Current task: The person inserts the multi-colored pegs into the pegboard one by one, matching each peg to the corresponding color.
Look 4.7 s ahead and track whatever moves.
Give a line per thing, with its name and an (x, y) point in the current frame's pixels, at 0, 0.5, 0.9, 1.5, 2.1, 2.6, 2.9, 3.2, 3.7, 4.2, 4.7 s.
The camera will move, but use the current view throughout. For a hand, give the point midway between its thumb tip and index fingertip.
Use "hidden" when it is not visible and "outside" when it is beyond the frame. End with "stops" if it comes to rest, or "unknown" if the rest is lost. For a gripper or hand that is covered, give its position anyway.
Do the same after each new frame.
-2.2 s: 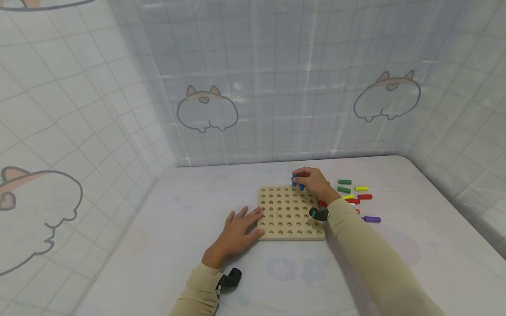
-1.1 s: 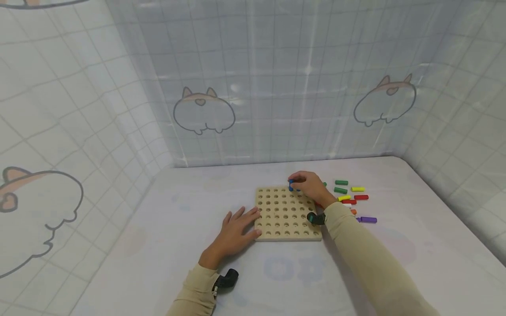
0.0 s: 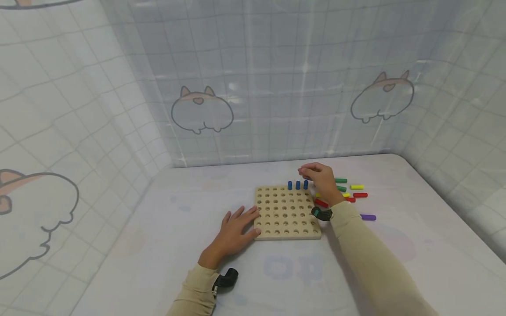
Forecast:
purple peg: (368, 218) (368, 218) (368, 218) (368, 218) (368, 218) (368, 218) (366, 219) (367, 218) (372, 205) (372, 197) (359, 185)
right hand: (296, 169) (311, 176) (325, 184) (347, 193) (359, 204) (361, 215) (361, 219) (362, 219) (368, 202) (369, 191) (356, 181)

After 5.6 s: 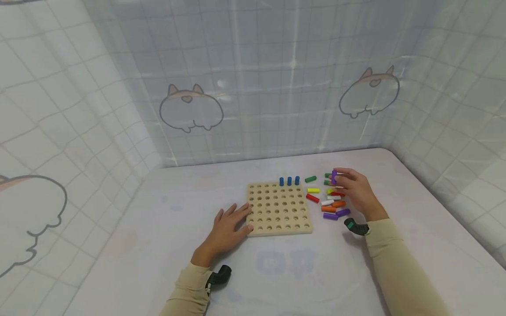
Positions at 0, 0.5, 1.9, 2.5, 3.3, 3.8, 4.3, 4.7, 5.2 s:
purple peg: (334, 177) (316, 178) (300, 183) (299, 184) stops
right hand: (330, 173) (312, 174) (294, 182) (294, 181) (294, 182) (298, 182) (314, 189) (329, 194) (340, 202)

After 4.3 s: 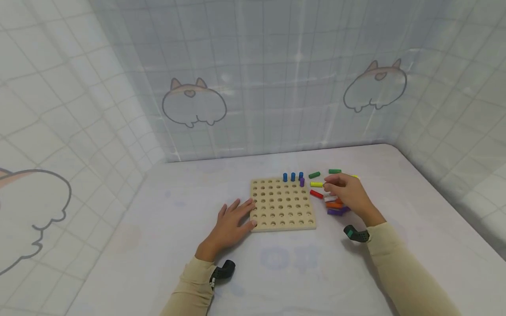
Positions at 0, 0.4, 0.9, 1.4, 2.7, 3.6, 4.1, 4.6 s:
purple peg: (345, 210) (345, 210) (345, 210) (345, 208) (345, 197) (353, 191) (339, 187) (319, 175)
right hand: (319, 184) (334, 190) (345, 197) (340, 208) (340, 199) (347, 188) (333, 183) (313, 171)

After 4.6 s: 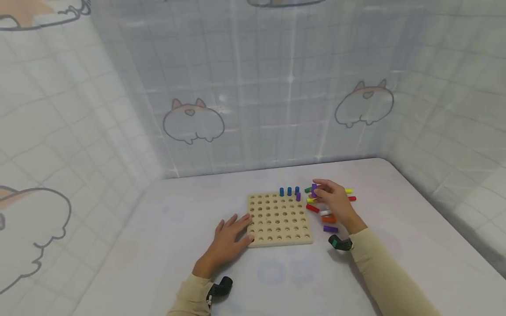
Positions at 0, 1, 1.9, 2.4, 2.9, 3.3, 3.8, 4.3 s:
purple peg: (314, 190) (301, 184) (298, 187) (293, 191) (290, 194) stops
right hand: (308, 185) (296, 180) (292, 184) (287, 189) (284, 195) (284, 194) (284, 195) (301, 190)

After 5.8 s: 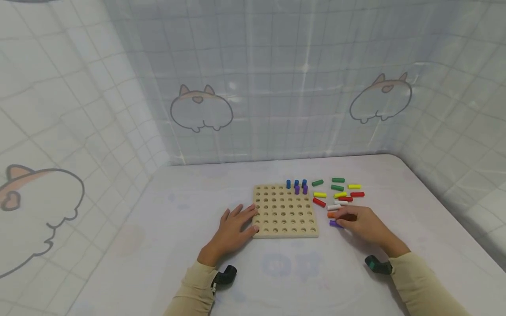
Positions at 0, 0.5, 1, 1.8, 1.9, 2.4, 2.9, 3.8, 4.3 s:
purple peg: (336, 224) (335, 223) (334, 219) (329, 201) (328, 197) (318, 188) (315, 184) (303, 176) (298, 181)
right hand: (330, 222) (328, 226) (326, 221) (323, 199) (321, 195) (312, 184) (310, 179) (298, 172) (291, 179)

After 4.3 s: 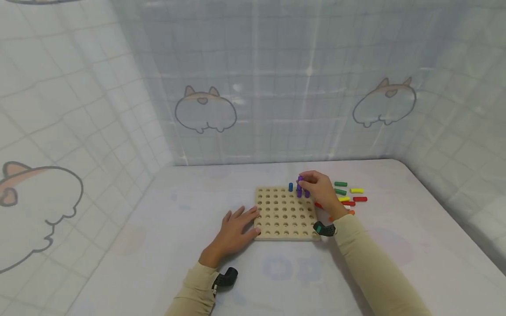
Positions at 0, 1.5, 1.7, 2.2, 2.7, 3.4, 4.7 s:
purple peg: (300, 182) (292, 189) stops
right hand: (293, 180) (285, 188) (285, 188) (296, 182) (320, 187) (345, 201) (341, 213)

